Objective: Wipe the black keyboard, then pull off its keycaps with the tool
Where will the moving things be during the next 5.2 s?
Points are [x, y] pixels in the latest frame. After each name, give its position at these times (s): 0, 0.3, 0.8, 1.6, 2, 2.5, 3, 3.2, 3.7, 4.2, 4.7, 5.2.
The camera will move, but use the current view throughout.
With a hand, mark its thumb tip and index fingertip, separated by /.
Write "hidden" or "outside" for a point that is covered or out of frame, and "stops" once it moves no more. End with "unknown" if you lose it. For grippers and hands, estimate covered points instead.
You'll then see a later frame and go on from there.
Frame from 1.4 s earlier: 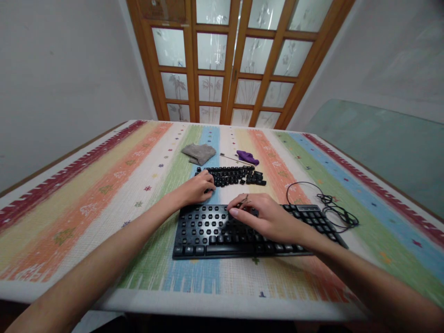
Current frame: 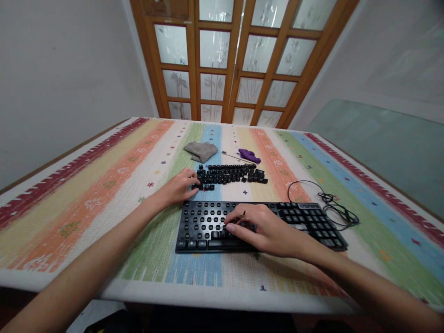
wire keycap puller: [239, 219] [234, 217] [221, 200] [243, 191] [241, 184] [249, 217] [232, 224] [219, 238] [237, 193] [250, 185] [252, 186] [254, 214]
black keycap: [214, 235] [214, 235] [213, 233] [228, 204] [223, 192] [218, 185] [218, 186] [218, 185] hidden hidden hidden hidden
black keycap: [222, 235] [222, 235] [222, 235] [222, 235] [222, 235] [222, 235] [222, 235] [222, 231] [223, 222] [232, 194] [232, 194] [221, 186]
left hand: [197, 189]/[200, 188] [198, 190]/[200, 187] [205, 206]/[207, 206] [225, 208]/[223, 204] [222, 195]/[222, 194] [217, 188]/[216, 187] [217, 188]/[216, 187] [217, 188]/[216, 186] [217, 187]/[219, 185] [230, 199]/[232, 191] [231, 196]/[231, 194] [222, 189]/[221, 189]
right hand: [228, 228]/[224, 227] [222, 226]/[219, 229] [214, 204]/[219, 216] [235, 195]/[230, 202] [235, 186]/[234, 194] [239, 222]/[236, 226] [225, 230]/[223, 235] [217, 240]/[220, 242] [229, 196]/[231, 208] [243, 186]/[241, 197] [246, 186]/[244, 196] [245, 219]/[242, 223]

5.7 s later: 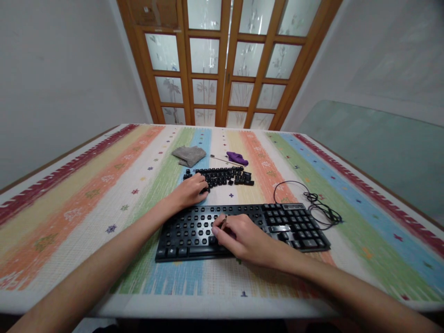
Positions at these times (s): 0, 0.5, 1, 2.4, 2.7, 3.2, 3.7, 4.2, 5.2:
wire keycap puller: [222, 224] [216, 205] [235, 190] [242, 219] [238, 216] [235, 217] [223, 236] [232, 200] [244, 198]
black keycap: [212, 240] [212, 239] [222, 201] [214, 191] [214, 191] [213, 190] [213, 190] [213, 190] hidden
black keycap: [219, 239] [219, 239] [219, 239] [219, 239] [219, 239] [219, 239] [219, 235] [219, 232] [227, 196]
left hand: [206, 192]/[206, 193] [205, 192]/[205, 191] [207, 193]/[208, 191] [212, 194]/[210, 193] [212, 193]/[210, 193] [212, 193]/[208, 193] [212, 193]/[211, 192] [211, 193]/[210, 191] [230, 203]/[229, 196]
right hand: [213, 232]/[214, 242] [209, 212]/[218, 230] [227, 193]/[229, 204] [232, 224]/[235, 236] [230, 221]/[234, 236] [227, 223]/[229, 237] [217, 240]/[219, 247] [223, 204]/[225, 215] [240, 202]/[233, 201]

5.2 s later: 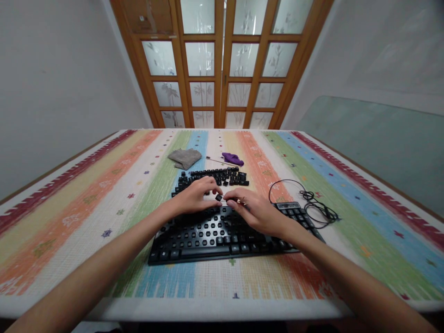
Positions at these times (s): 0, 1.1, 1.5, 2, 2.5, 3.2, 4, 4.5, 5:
wire keycap puller: [234, 199] [244, 192] [244, 186] [243, 186] [243, 187] [249, 196] [239, 216] [232, 233] [227, 206]
black keycap: [219, 197] [225, 198] [224, 193] [222, 194] [221, 192] [213, 190] [214, 189] hidden hidden
left hand: [222, 204]/[222, 197] [225, 205]/[228, 191] [226, 203]/[223, 192] [224, 199]/[225, 195] [220, 195]/[218, 196] [214, 192]/[218, 190] stops
right hand: [230, 203]/[223, 203] [241, 196]/[233, 197] [241, 189]/[234, 191] [240, 187]/[234, 189] [238, 189]/[231, 189] [243, 199]/[241, 206] [228, 222]/[230, 234] [222, 238]/[220, 244] [219, 212]/[223, 226]

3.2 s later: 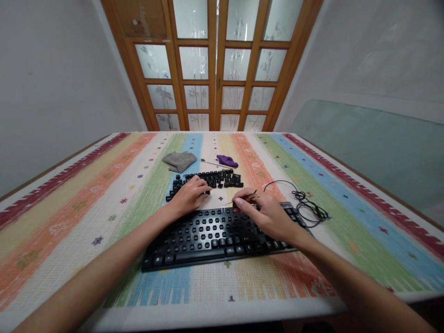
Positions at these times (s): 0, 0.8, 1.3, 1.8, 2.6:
wire keycap puller: [243, 198] [234, 218] [227, 235] [221, 208] [231, 188]
black keycap: [214, 243] [214, 243] [214, 243] [214, 242] [216, 195]
right hand: [236, 201]/[235, 208] [222, 224]/[225, 237] [217, 241]/[214, 247] [214, 215]/[218, 228] [224, 190]/[221, 192]

